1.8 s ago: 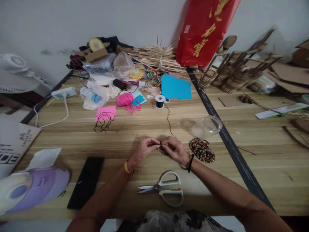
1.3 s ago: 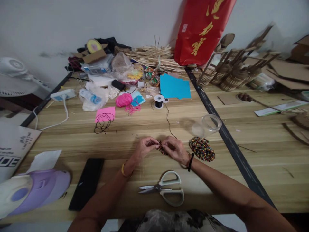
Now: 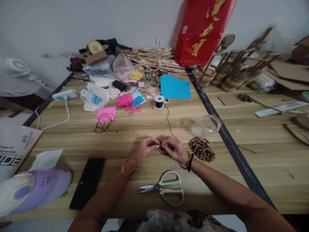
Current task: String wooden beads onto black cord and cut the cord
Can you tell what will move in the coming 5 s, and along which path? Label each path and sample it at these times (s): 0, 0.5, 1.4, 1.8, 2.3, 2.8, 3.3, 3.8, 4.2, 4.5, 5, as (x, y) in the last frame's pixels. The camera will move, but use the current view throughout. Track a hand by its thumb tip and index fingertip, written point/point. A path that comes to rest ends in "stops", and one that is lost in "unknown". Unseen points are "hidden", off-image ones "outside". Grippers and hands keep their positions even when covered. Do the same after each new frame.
right hand: (162, 145)/(162, 147) (162, 146)/(162, 147) (162, 146)/(162, 147) (162, 146)/(161, 148) (161, 149)/(163, 149) (161, 150)/(162, 148) (166, 150)/(168, 154) (162, 149)/(162, 148) stops

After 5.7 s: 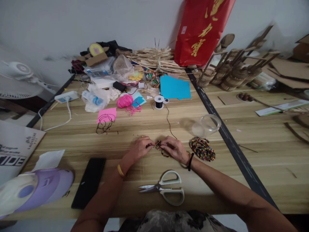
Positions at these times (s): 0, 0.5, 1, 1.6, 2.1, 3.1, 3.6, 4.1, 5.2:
left hand: (153, 146)/(155, 147) (154, 148)/(155, 149) (155, 147)/(156, 147) (160, 148)/(158, 146) stops

